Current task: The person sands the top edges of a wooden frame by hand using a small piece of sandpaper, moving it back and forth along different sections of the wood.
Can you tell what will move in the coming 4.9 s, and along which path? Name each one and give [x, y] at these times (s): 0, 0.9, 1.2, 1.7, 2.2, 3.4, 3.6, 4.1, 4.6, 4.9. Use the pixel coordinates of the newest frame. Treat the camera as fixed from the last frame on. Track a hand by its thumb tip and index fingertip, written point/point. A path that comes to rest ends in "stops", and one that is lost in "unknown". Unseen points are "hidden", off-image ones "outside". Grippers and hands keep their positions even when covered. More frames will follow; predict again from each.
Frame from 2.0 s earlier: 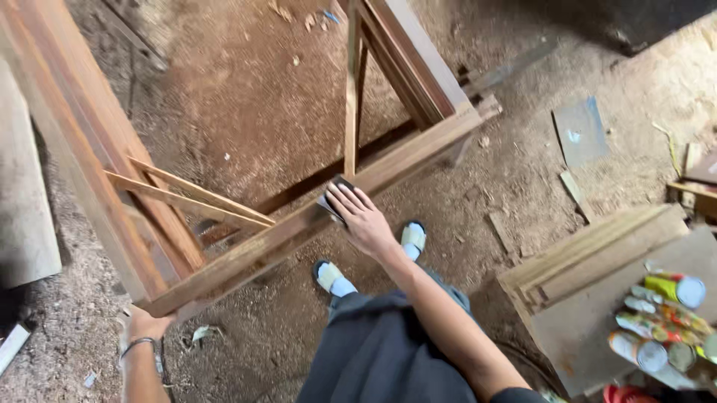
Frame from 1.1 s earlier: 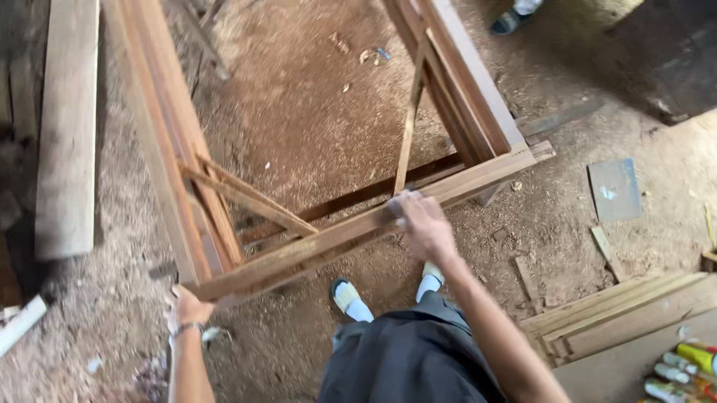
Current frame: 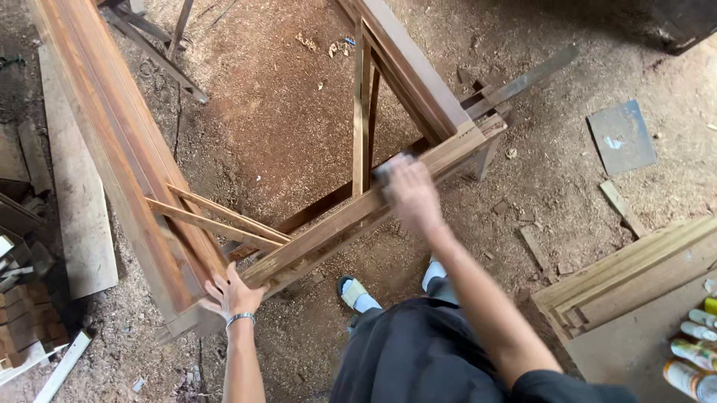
small dark piece of sandpaper: [393, 170] [371, 209] [491, 137] [358, 208] [482, 146] [381, 188] [400, 193] [459, 147] [453, 154] [449, 170]
left hand: [266, 287]/[220, 261] [263, 295]/[220, 277] [267, 293]/[224, 275] [274, 293]/[229, 276] [274, 292]/[232, 277] [354, 248]/[334, 212] [351, 239]/[331, 211] [355, 234]/[333, 210] [359, 228]/[336, 209] [359, 228]/[336, 207]
right hand: [394, 188]/[389, 171] [374, 221]/[366, 201] [478, 154]/[478, 132] [364, 226]/[356, 203] [472, 162]/[471, 142] [390, 208]/[378, 184] [414, 213]/[397, 191] [474, 166]/[459, 143] [464, 181]/[454, 151] [463, 200]/[448, 169]

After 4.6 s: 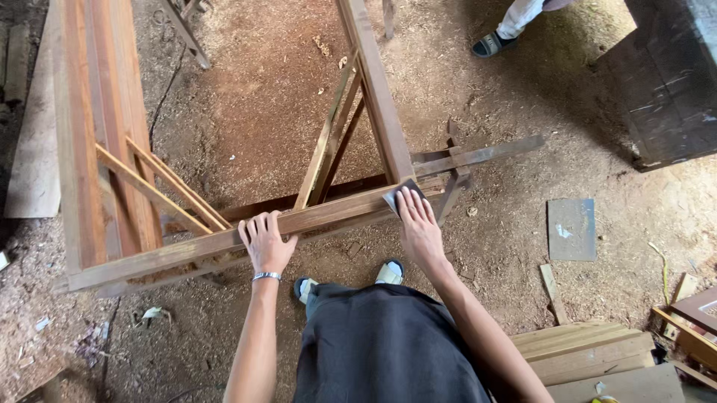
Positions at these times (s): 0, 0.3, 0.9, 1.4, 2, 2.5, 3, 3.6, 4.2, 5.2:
small dark piece of sandpaper: [403, 196] [394, 210] [370, 199] [392, 200] [388, 200] [403, 185] [401, 186] [391, 197] stops
left hand: [296, 238]/[277, 213] [295, 238]/[277, 212] [290, 244]/[273, 216] [287, 248]/[271, 218] [277, 244]/[261, 212] [276, 245]/[261, 211] [275, 247]/[260, 213] [276, 246]/[259, 211] [274, 250]/[259, 214] [282, 252]/[264, 215]
right hand: [407, 225]/[404, 194] [400, 243]/[393, 209] [379, 222]/[363, 195] [392, 220]/[380, 191] [380, 215]/[377, 194] [397, 202]/[394, 177] [396, 207]/[396, 179] [392, 215]/[388, 183] [393, 225]/[389, 193] [384, 226]/[381, 198]

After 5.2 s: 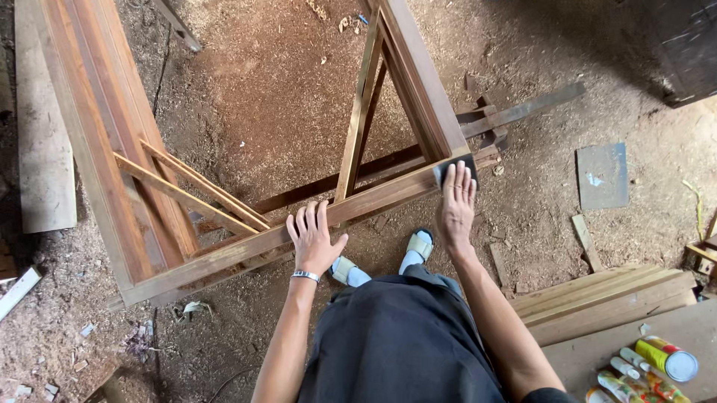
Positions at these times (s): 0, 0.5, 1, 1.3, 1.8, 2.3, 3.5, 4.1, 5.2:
small dark piece of sandpaper: [455, 171] [451, 180] [419, 194] [415, 189] [403, 205] [432, 174] [397, 200] [443, 180] [367, 202]
left hand: [343, 238]/[321, 202] [347, 243]/[321, 204] [347, 240]/[321, 204] [343, 242]/[322, 205] [334, 243]/[315, 208] [331, 240]/[317, 203] [351, 232]/[332, 201] [360, 228]/[333, 200] [336, 244]/[321, 205]
right hand: [448, 198]/[445, 169] [457, 196]/[448, 173] [424, 215]/[414, 190] [417, 210]/[407, 183] [405, 220]/[393, 192] [425, 182]/[418, 161] [413, 209]/[400, 180] [446, 195]/[435, 166] [379, 218]/[360, 197]

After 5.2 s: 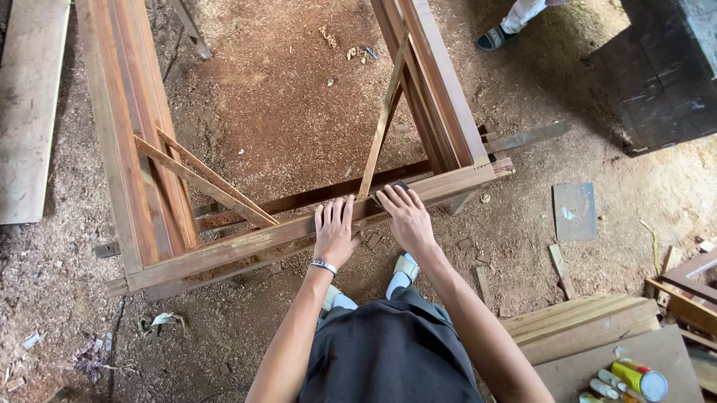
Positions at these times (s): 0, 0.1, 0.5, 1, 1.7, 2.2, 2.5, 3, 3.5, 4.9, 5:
small dark piece of sandpaper: [392, 195] [403, 194] [371, 207] [375, 198] [456, 173] [435, 179] [394, 182] [405, 182] [433, 181] [439, 185] [407, 199]
right hand: [403, 210]/[386, 190] [417, 213]/[395, 192] [387, 228]/[359, 206] [397, 213]/[372, 193] [472, 196]/[447, 170] [455, 206]/[425, 182] [410, 209]/[385, 181] [422, 211]/[395, 178] [435, 207]/[419, 173] [425, 201]/[414, 182] [421, 210]/[409, 188]

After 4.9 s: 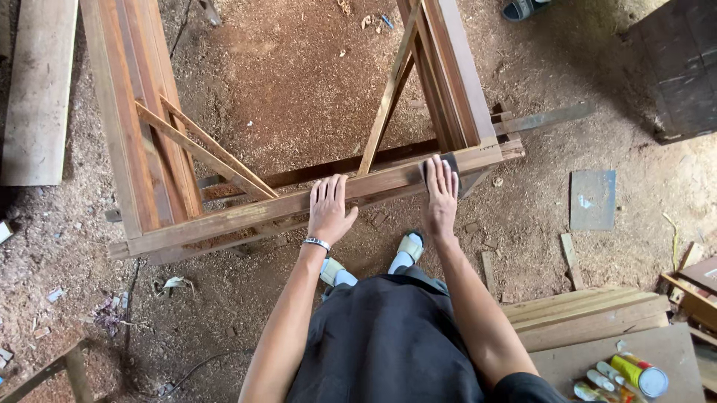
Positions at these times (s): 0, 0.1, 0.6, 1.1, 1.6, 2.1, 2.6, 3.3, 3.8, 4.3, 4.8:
small dark piece of sandpaper: [438, 168] [403, 181] [402, 190] [369, 201] [337, 203] [342, 204] [373, 181] [404, 188] [430, 177] [449, 172] [383, 175]
left hand: [355, 209]/[342, 176] [357, 209]/[343, 176] [357, 211]/[343, 177] [313, 214]/[289, 174] [285, 220]/[263, 199] [284, 218]/[262, 199] [283, 217]/[260, 197] [287, 222]/[259, 198] [289, 220]/[255, 198] [291, 226]/[255, 207] [291, 228]/[255, 203]
right hand: [423, 184]/[412, 164] [417, 193]/[405, 170] [426, 195]/[403, 175] [399, 207]/[376, 185] [359, 200]/[344, 190] [375, 208]/[349, 187] [394, 196]/[383, 175] [416, 189]/[396, 181] [449, 183]/[435, 165] [474, 161]/[456, 154] [402, 179]/[390, 171]

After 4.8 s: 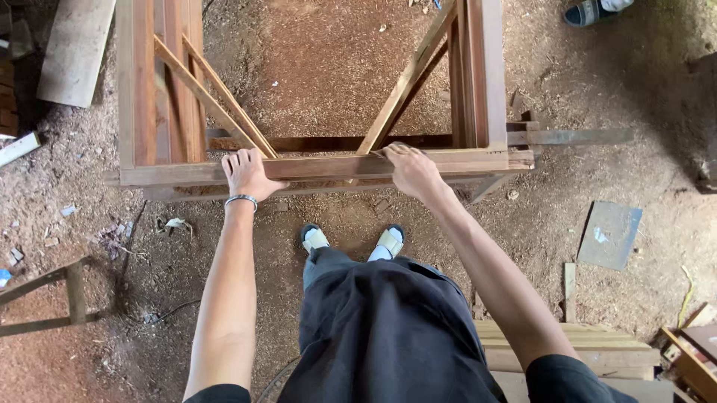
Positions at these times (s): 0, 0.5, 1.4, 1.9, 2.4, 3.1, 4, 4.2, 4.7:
small dark piece of sandpaper: [390, 152] [359, 159] [341, 159] [376, 153] [435, 150] [408, 153] [391, 166] [452, 163] [443, 163]
left hand: [288, 186]/[256, 152] [289, 188]/[261, 157] [278, 187]/[265, 162] [277, 183]/[265, 158] [277, 184]/[263, 158] [282, 193]/[266, 164] [285, 197]/[266, 169] stops
right hand: [409, 160]/[399, 149] [361, 170]/[361, 167] [348, 168]/[341, 147] [376, 162]/[371, 146] [440, 165]/[431, 139] [412, 161]/[402, 146] [407, 179]/[388, 164] [459, 175]/[444, 153] [455, 186]/[441, 162]

